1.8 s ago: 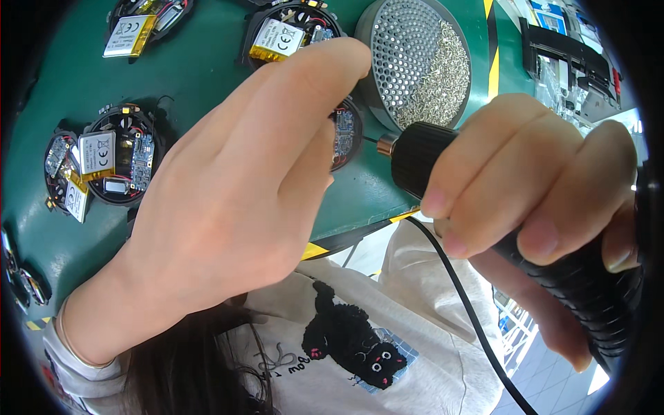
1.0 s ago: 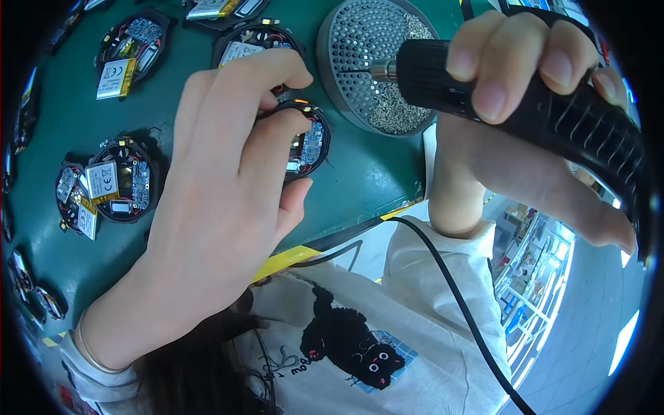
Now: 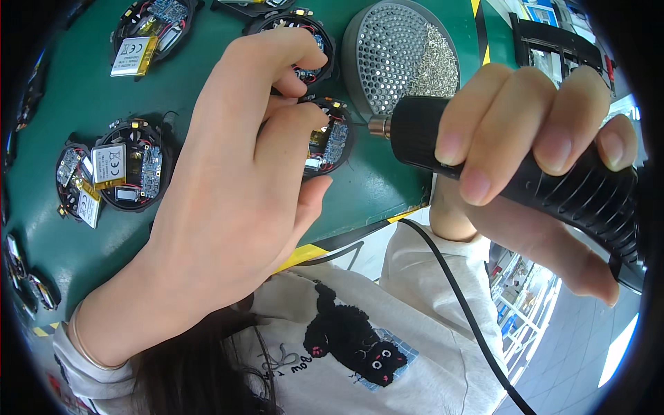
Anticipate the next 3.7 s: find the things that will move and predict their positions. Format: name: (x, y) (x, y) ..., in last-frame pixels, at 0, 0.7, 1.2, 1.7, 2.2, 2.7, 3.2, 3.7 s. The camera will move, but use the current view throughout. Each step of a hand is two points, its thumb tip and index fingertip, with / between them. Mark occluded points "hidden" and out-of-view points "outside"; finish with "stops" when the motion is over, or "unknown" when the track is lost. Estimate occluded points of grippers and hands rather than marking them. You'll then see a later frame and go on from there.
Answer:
black electric screwdriver: hidden hidden hidden (512, 153) (534, 113) (527, 104) (536, 170) (528, 181)
round black electronic module with battery: (316, 137) (324, 136) (326, 139) (324, 130) (318, 96) stops
round black electronic module with battery: hidden hidden hidden hidden (210, 260) (267, 203) (327, 149) (328, 148)
left hand: (297, 179)/(325, 127) (305, 179)/(331, 131) (311, 179)/(331, 134) (312, 181)/(332, 130) (204, 281)/(198, 217) (320, 225)/(327, 170) (289, 200)/(316, 147) (295, 194)/(313, 152)

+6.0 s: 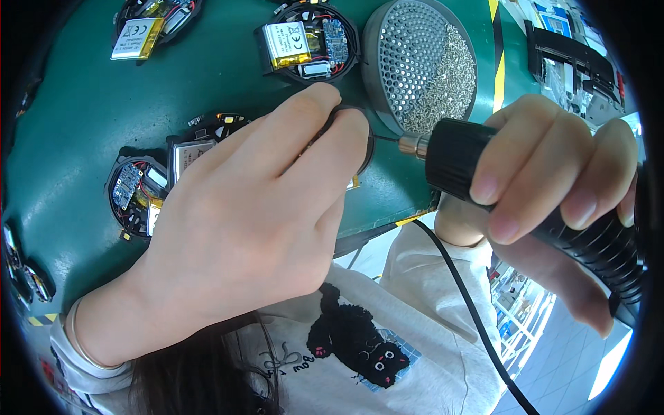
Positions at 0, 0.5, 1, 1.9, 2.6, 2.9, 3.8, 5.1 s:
black electric screwdriver: hidden hidden (555, 126) (529, 201) (549, 142) (553, 125) (533, 173) (553, 185)
round black electronic module with battery: (340, 143) (336, 143) (344, 151) (338, 141) (340, 138) (332, 136) (342, 132) (334, 130)
left hand: (305, 199)/(343, 137) (308, 194)/(338, 138) (298, 202)/(330, 151) (316, 176)/(335, 132) (327, 178)/(358, 125) (309, 177)/(350, 121) (331, 175)/(349, 126) (320, 174)/(336, 142)

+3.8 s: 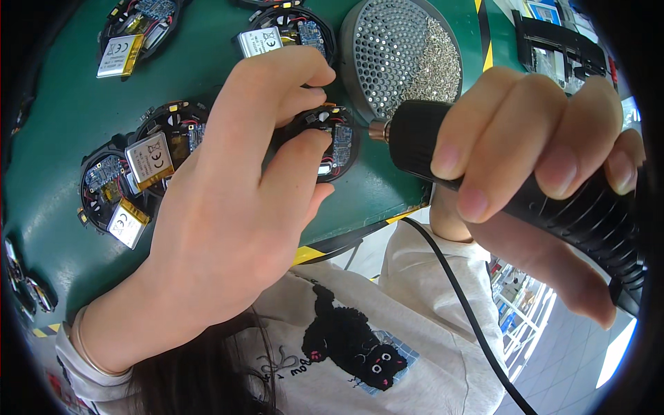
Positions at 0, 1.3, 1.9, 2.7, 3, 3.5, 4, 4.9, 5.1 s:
black electric screwdriver: (514, 174) (534, 188) (561, 98) (560, 110) (584, 165) (545, 135) (528, 201) (539, 118) (537, 111)
round black electronic module with battery: (322, 143) (314, 140) (231, 37) (222, 24) stops
round black electronic module with battery: (171, 145) (171, 145) (171, 145) (321, 144) (341, 135) (323, 113) (331, 130) (329, 154) (326, 153)
left hand: (313, 187)/(325, 138) (302, 186)/(312, 156) (238, 99)/(211, 71) (261, 211)/(304, 144) (298, 190)/(353, 117) (278, 163)/(311, 98) (289, 184)/(330, 128) (308, 199)/(323, 152) (305, 195)/(319, 150)

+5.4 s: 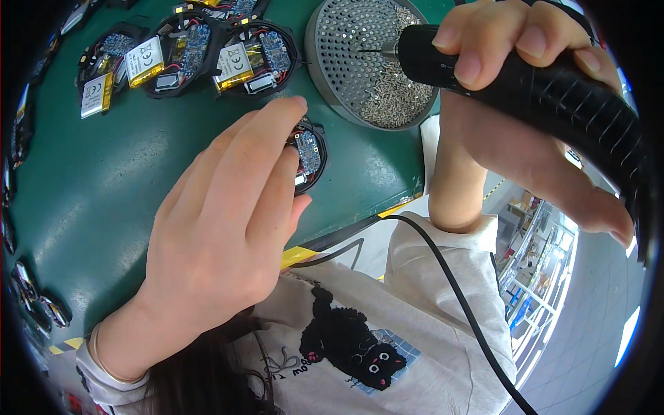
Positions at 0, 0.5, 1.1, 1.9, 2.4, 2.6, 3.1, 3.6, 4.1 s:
black electric screwdriver: (519, 81) (522, 81) (503, 191) (525, 159) (533, 145) (521, 153) (516, 150) (522, 163) (506, 183)
left hand: (282, 198)/(288, 154) (277, 196)/(288, 148) (282, 198)/(294, 152) (292, 199)/(297, 148) (295, 202)/(293, 156) (297, 191)/(298, 146) (307, 189)/(312, 175) (307, 190)/(313, 179) (312, 201)/(319, 153)

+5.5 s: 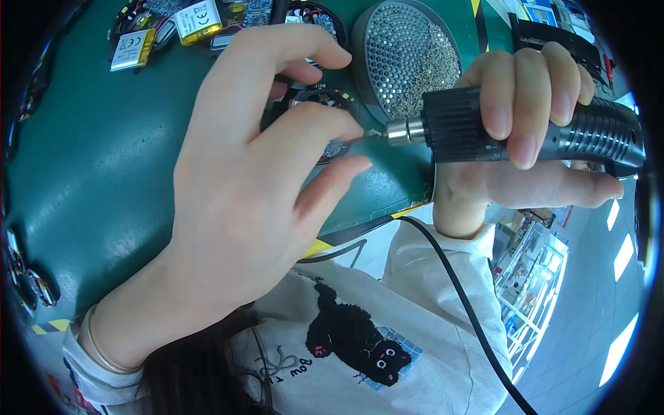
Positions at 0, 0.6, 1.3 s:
black electric screwdriver: (514, 127) (502, 160) (511, 180)
left hand: (338, 163)/(359, 127) (306, 176)/(323, 132) (317, 174)/(323, 156)
right hand: (616, 201)/(581, 103) (586, 289)/(603, 160) (620, 281)/(596, 193)

